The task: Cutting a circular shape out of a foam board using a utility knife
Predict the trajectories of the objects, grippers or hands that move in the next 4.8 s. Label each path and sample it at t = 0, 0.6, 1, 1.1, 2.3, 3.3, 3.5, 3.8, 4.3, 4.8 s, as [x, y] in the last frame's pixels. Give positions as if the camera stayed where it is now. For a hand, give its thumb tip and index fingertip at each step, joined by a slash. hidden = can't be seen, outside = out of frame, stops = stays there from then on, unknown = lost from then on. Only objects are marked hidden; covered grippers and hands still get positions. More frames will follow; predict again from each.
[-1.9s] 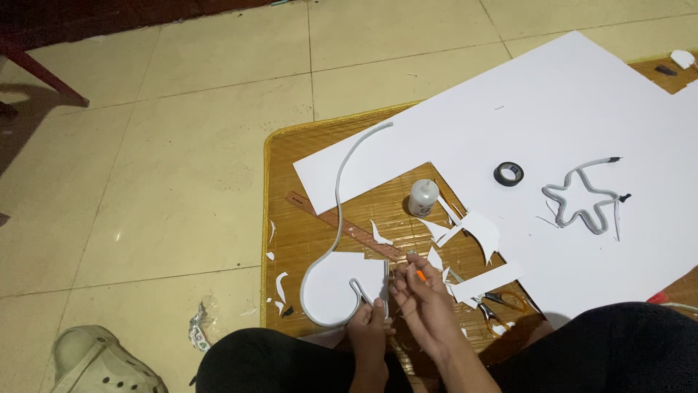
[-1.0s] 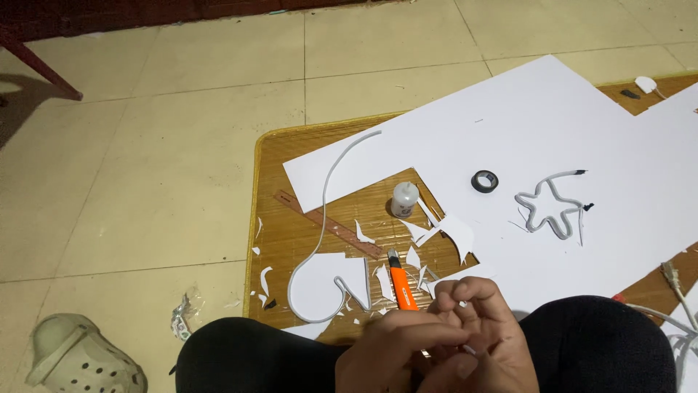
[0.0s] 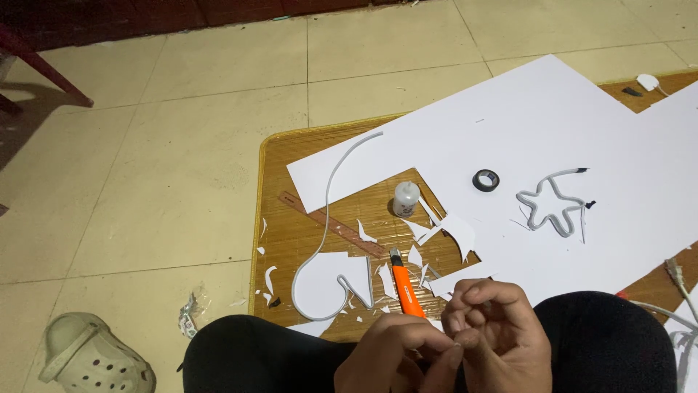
tiny white foam sliver: hidden [458, 340] [466, 336] [464, 335] [438, 329] stops
left hand: [460, 354]/[436, 344] [459, 359]/[448, 347] [464, 358]/[454, 340] [461, 360]/[461, 357] [441, 342]/[425, 334] [442, 350]/[419, 321] [447, 347]/[428, 328] [451, 351]/[432, 328] [448, 348]/[430, 327] [445, 345]/[430, 327]
right hand: [459, 324]/[470, 298] [470, 325]/[475, 302] [472, 326]/[474, 302] [473, 327]/[472, 303] [452, 326]/[446, 299] [485, 327]/[438, 295] [451, 327]/[434, 300] [478, 330]/[431, 299] [480, 334]/[433, 300] [486, 334]/[433, 297]

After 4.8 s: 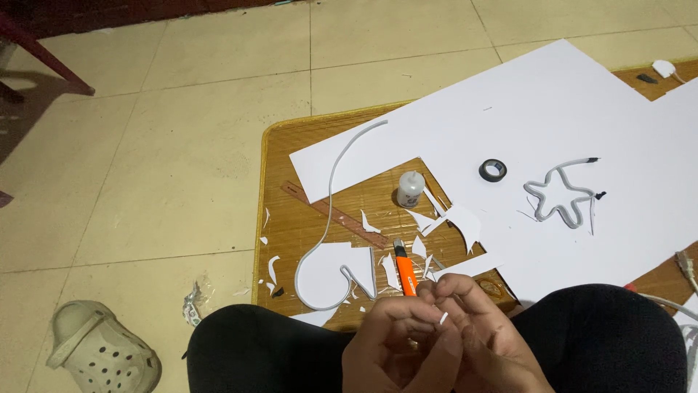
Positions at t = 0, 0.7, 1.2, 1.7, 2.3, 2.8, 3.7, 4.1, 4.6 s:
tiny white foam sliver: [443, 318] [444, 313] [440, 309] [432, 311] [423, 314] [427, 304] [416, 298] stops
left hand: [451, 338]/[435, 319] [452, 345]/[436, 316] [446, 352]/[430, 313] [446, 359]/[423, 313] [435, 353]/[415, 316] [442, 335]/[421, 308] [430, 332]/[414, 304] [422, 338]/[404, 304] [428, 335]/[407, 299]
right hand: [494, 328]/[438, 289] [498, 327]/[440, 291] [445, 332]/[434, 290] [442, 330]/[436, 287] [441, 328]/[435, 286] [451, 323]/[432, 281] [437, 317]/[424, 282] stops

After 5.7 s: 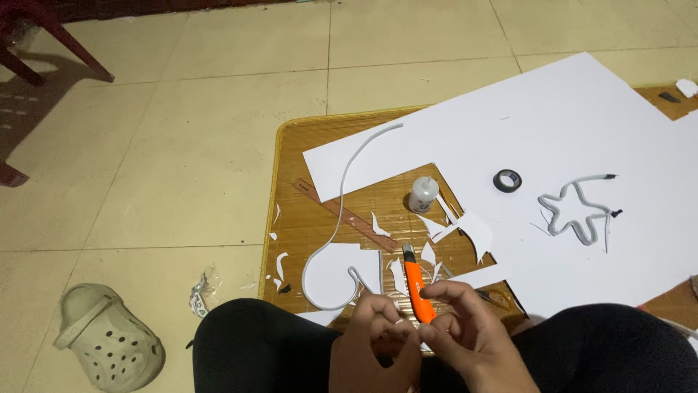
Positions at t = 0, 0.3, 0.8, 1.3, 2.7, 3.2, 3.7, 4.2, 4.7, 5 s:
orange utility knife: [416, 284] [416, 284] [416, 284] [414, 287] [401, 221] [386, 253] [388, 271] [385, 273] [380, 274] [373, 277]
rounded white foam piece edged with a gray strip: [340, 275] [340, 275] [340, 275] [339, 272] [376, 268] [379, 267] [384, 266] [383, 265] [387, 264] [390, 264]
left hand: [416, 341]/[394, 324] [397, 337]/[382, 327] [387, 331]/[376, 318] [328, 292]/[329, 282] [342, 278]/[343, 276] [337, 267]/[332, 276] [335, 265]/[338, 262] [337, 265]/[340, 264] [347, 267]/[345, 264] [352, 266]/[350, 269]
right hand: [426, 331]/[424, 293] [404, 332]/[402, 305] [394, 323]/[388, 311] [415, 288]/[427, 285] [390, 223]/[391, 227] [378, 259]/[384, 239] [380, 278]/[382, 267] [376, 280]/[381, 259] [372, 281]/[374, 257] [372, 285]/[367, 257]

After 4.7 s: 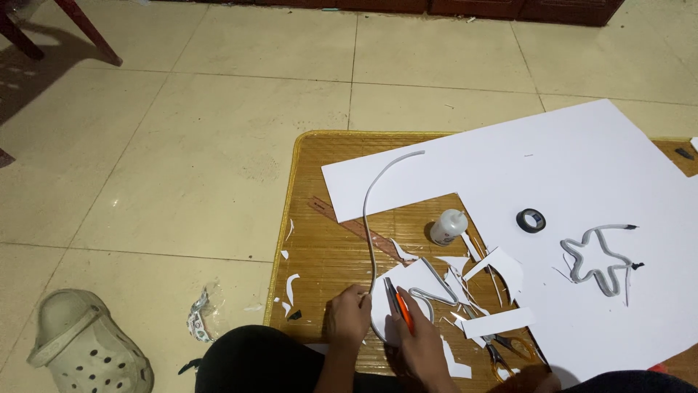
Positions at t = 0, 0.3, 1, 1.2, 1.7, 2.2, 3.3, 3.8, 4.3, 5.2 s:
orange utility knife: [404, 311] [397, 314] [388, 314] [387, 314] [384, 317] [382, 312] hidden hidden hidden hidden
left hand: [366, 299]/[363, 294] [371, 298]/[369, 301] [373, 296]/[372, 296] stops
right hand: [395, 318]/[397, 291] [396, 324]/[391, 291] [385, 328]/[389, 294] [386, 323]/[390, 295] [379, 317]/[389, 295] [382, 316]/[384, 296] [378, 322]/[381, 297] [381, 329]/[381, 301] stops

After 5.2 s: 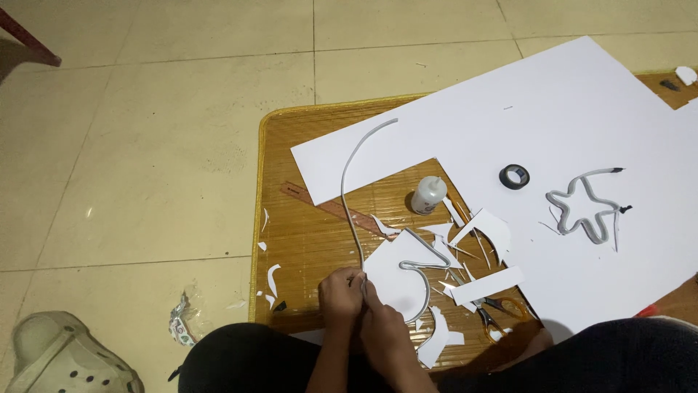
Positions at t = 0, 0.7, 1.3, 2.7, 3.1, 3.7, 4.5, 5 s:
orange utility knife: hidden hidden [373, 290] hidden [371, 303] [375, 313] stops
right hand: [369, 311]/[365, 284] [375, 310]/[363, 283] [382, 303]/[372, 277] [375, 307]/[366, 280] [379, 309]/[362, 283] [380, 305]/[361, 297] [377, 306]/[363, 295] [382, 314]/[366, 299]

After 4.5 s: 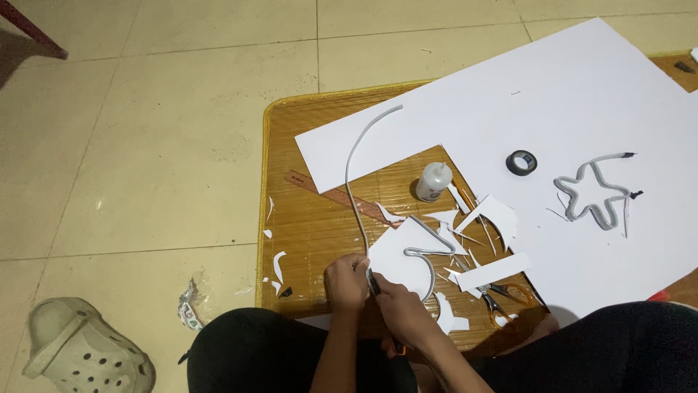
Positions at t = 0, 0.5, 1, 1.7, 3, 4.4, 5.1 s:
orange utility knife: [381, 301] [380, 302] [380, 303] [381, 305] [383, 303] [368, 289] [369, 292]
left hand: [364, 265]/[363, 264] [363, 264]/[364, 262] [363, 265]/[363, 262] [361, 264]/[363, 262] [362, 260]/[361, 258] [351, 274]/[355, 276] [349, 273]/[354, 272]
right hand: [380, 292]/[366, 282] [385, 300]/[369, 286] [388, 305]/[370, 286] [391, 308]/[368, 291] [389, 311]/[373, 284] [374, 291]/[355, 276] [382, 300]/[361, 280]

